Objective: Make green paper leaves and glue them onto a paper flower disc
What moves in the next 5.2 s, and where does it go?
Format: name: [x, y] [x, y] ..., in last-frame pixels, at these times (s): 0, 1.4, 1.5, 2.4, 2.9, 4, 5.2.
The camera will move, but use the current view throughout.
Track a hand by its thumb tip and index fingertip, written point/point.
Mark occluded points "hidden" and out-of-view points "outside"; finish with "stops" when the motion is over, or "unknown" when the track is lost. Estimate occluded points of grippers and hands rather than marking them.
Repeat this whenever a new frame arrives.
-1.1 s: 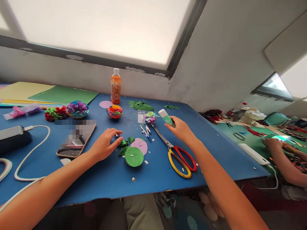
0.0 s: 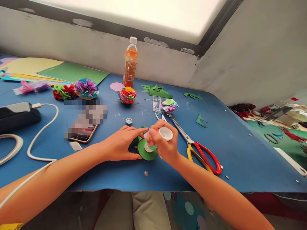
green and white glue stick: [158, 140] [149, 134] [165, 129] [156, 139] [154, 134] [160, 140] [159, 143]
right hand: [149, 130]/[155, 137] [142, 128]/[149, 132] [146, 125]/[155, 129] [149, 133]/[156, 137] [141, 134]/[149, 136] [148, 133]/[153, 139] [146, 135]/[152, 141]

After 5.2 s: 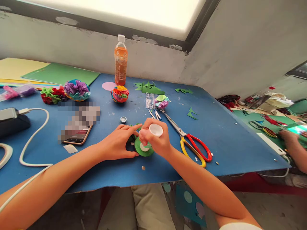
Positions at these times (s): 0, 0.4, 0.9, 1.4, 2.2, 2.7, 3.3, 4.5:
green and white glue stick: [151, 137] [151, 136] [165, 134] [154, 132] [151, 136] [159, 131] [185, 117] [185, 110]
pink paper circle with a slit: [146, 132] [146, 132] [146, 132] [146, 132] [146, 132] [146, 132] [146, 132] [147, 118]
left hand: [137, 152]/[144, 130] [137, 152]/[143, 134] [137, 152]/[143, 125] [136, 151]/[143, 128] [137, 150]/[144, 128] [137, 151]/[144, 127] [125, 132]/[131, 126] [148, 119]/[144, 116]
right hand: [140, 131]/[146, 136] [139, 131]/[145, 135] [159, 129]/[164, 132] [144, 127]/[149, 131] [142, 133]/[148, 137] [147, 127]/[153, 131] [193, 100]/[188, 109] [208, 95]/[190, 103]

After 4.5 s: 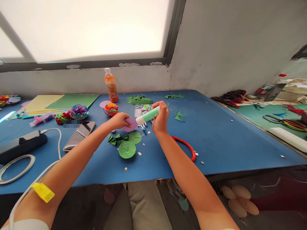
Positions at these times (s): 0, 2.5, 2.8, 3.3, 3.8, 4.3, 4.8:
green and white glue stick: [150, 114] [141, 117] [140, 117] [133, 123] [129, 120] [132, 129] [131, 130]
pink paper circle with a slit: [130, 125] [126, 147] stops
right hand: [162, 101]/[154, 108] [151, 101]/[144, 110] [150, 101]/[144, 111] [139, 109]/[135, 117] [129, 119]/[134, 118] [137, 132]/[137, 132] [137, 128]/[138, 131]

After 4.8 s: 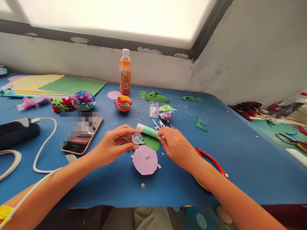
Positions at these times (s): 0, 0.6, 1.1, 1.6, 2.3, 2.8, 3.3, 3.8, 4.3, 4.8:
small round glue cap: [137, 139] [139, 146] [140, 148] [141, 148] [142, 154] [140, 155] [139, 153] [140, 155] [137, 157] [142, 156]
left hand: [138, 144]/[143, 133] [138, 150]/[145, 140] [139, 152]/[144, 146] [142, 149]/[142, 153] [141, 157]/[145, 150] [138, 157]/[142, 154] [138, 155]/[143, 150] [138, 158]/[143, 153] [133, 160]/[139, 154] [139, 159]/[146, 154]
right hand: [160, 135]/[159, 138] [151, 146]/[151, 150] [150, 147]/[151, 151] [155, 145]/[154, 152] [152, 154]/[152, 160] [154, 156]/[155, 162] [160, 155]/[154, 160] [163, 155]/[157, 161] [162, 151]/[157, 157] [156, 154]/[152, 154]

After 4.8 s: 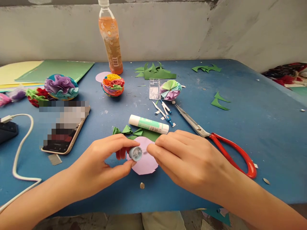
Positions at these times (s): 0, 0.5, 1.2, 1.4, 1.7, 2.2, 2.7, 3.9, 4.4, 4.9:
green and white glue stick: [149, 125] [149, 125] [149, 125] [149, 125] [149, 125] [149, 125] [149, 125] [146, 118] [156, 109] [139, 149]
small round glue cap: [136, 153] [138, 154] [136, 155] [130, 146] [131, 148] [136, 154] [134, 151] [114, 120] [110, 121] [110, 121]
left hand: [132, 157]/[140, 150] [135, 157]/[139, 149] [133, 156]/[136, 155] [128, 151]/[130, 142] [129, 151]/[131, 141] [132, 157]/[136, 152] [132, 155]/[134, 150] [113, 122]/[115, 113] [140, 179]/[135, 137] [134, 170]/[138, 122]
right hand: [155, 152]/[150, 150] [154, 148]/[150, 151] [149, 147]/[142, 150] [151, 142]/[147, 143] [150, 144]/[146, 147] [149, 149]/[146, 152] [152, 149]/[151, 154] [153, 129]/[151, 130] [160, 112]/[161, 104] [125, 137]/[137, 149]

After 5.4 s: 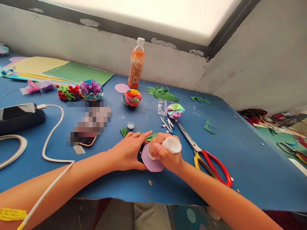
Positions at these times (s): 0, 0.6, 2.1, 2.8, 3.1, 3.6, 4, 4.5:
green and white glue stick: [164, 149] [174, 162] [156, 127] [175, 171] [163, 142] [162, 146] [183, 150] [188, 148]
left hand: [146, 166]/[154, 133] [148, 167]/[155, 132] [147, 165]/[147, 121] [148, 166]/[148, 123] [148, 166]/[150, 124] [148, 167]/[151, 126] [148, 167]/[153, 129] [148, 167]/[154, 128]
right hand: [156, 144]/[162, 153] [157, 155]/[164, 162] [151, 124]/[152, 116] [177, 155]/[180, 162] [160, 130]/[164, 137] [161, 138]/[165, 143] [163, 144]/[173, 149] [174, 142]/[180, 146]

